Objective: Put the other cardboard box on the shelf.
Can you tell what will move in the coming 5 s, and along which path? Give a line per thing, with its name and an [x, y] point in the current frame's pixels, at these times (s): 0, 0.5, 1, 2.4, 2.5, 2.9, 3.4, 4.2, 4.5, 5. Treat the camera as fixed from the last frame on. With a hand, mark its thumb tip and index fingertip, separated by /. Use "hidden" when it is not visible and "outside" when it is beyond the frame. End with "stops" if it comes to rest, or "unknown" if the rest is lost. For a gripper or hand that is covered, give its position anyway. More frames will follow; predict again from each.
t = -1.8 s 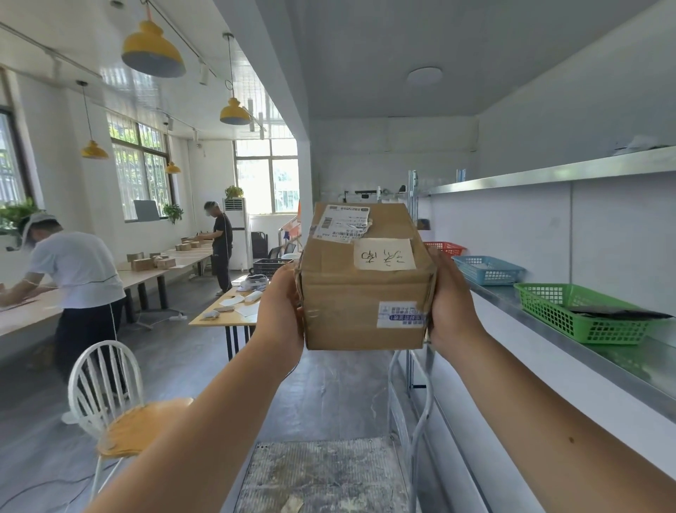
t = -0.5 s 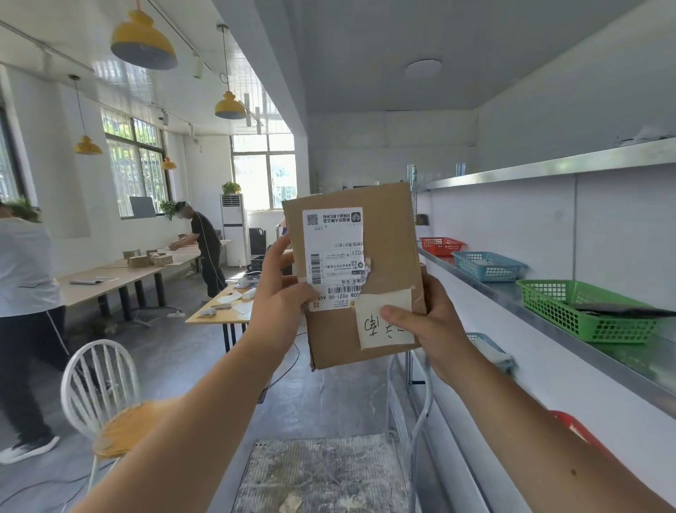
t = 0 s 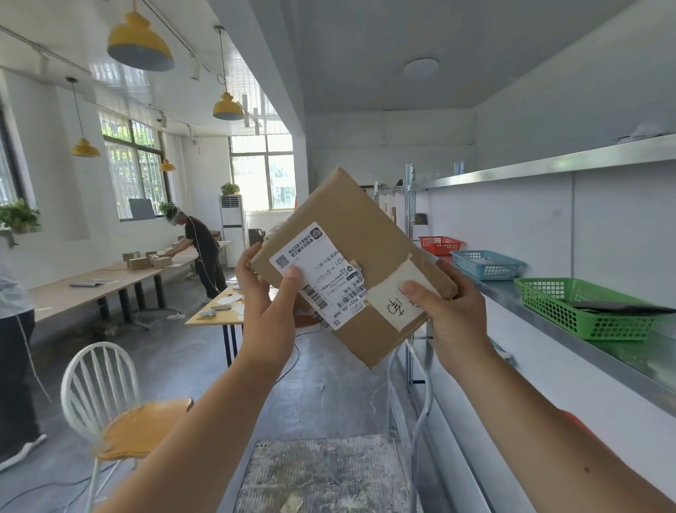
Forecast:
cardboard box with 济南 note: [352, 268] [358, 267] [345, 260] [348, 257] [347, 255] [344, 268] [342, 272] [342, 275] [341, 285] [383, 322]
left hand: [293, 267]/[269, 244] [263, 278]/[273, 278] [267, 312]/[272, 287] [242, 302]/[279, 290] [238, 312]/[286, 294] [271, 311]/[294, 312] [281, 306]/[283, 262] [275, 292]/[273, 258] [288, 309]/[296, 265] [320, 327]/[336, 298]
right hand: [400, 289]/[419, 266] [389, 296]/[402, 264] [404, 285]/[407, 255] [410, 257]/[367, 256] [415, 259]/[367, 255] [410, 266]/[367, 265] [409, 269]/[369, 267] [409, 264]/[370, 263] [418, 282]/[374, 275] [460, 328]/[418, 314]

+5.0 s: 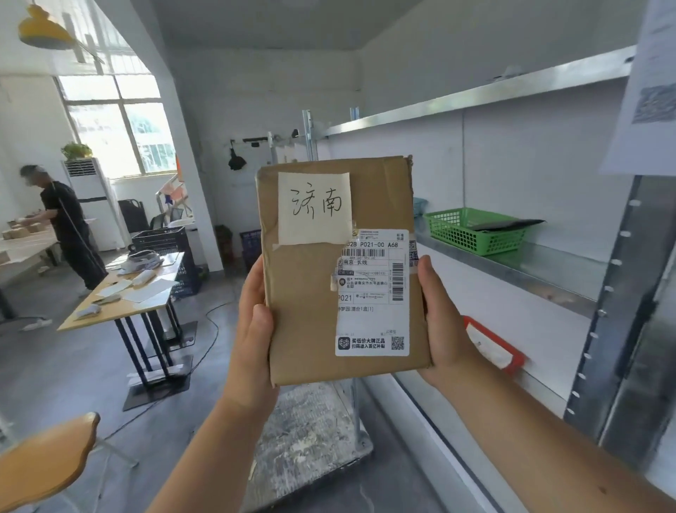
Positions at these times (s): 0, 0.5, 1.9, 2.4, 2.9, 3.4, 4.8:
cardboard box with 济南 note: [342, 271] [534, 291] hidden hidden hidden hidden hidden
left hand: [281, 290]/[281, 256] [474, 308]/[446, 261] unknown
right hand: [418, 261]/[372, 256] [656, 295]/[577, 279] unknown

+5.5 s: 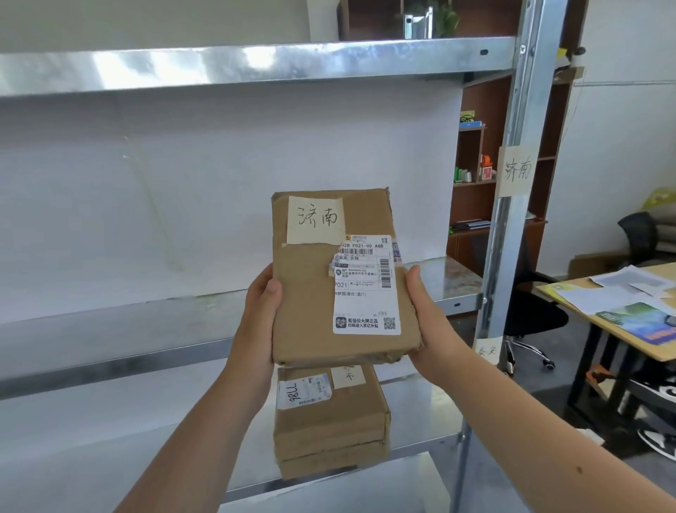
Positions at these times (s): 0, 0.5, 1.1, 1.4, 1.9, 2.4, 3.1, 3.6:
cardboard box with 济南 note: [340, 277] [341, 296] [330, 287] [326, 283] [313, 284] [308, 273] [311, 270] [316, 279]
left hand: [278, 272]/[285, 262] [264, 266]/[306, 279] [279, 268]/[275, 256] [274, 259]/[256, 229] [305, 299]/[278, 259] [271, 294]/[251, 251] [285, 286]/[261, 242] [292, 313]/[244, 263]
right hand: [410, 268]/[375, 273] [388, 257]/[372, 273] [378, 249]/[380, 228] [359, 254]/[349, 245] [316, 287]/[318, 260] [368, 279]/[347, 246] [354, 294]/[356, 230] [347, 311]/[362, 251]

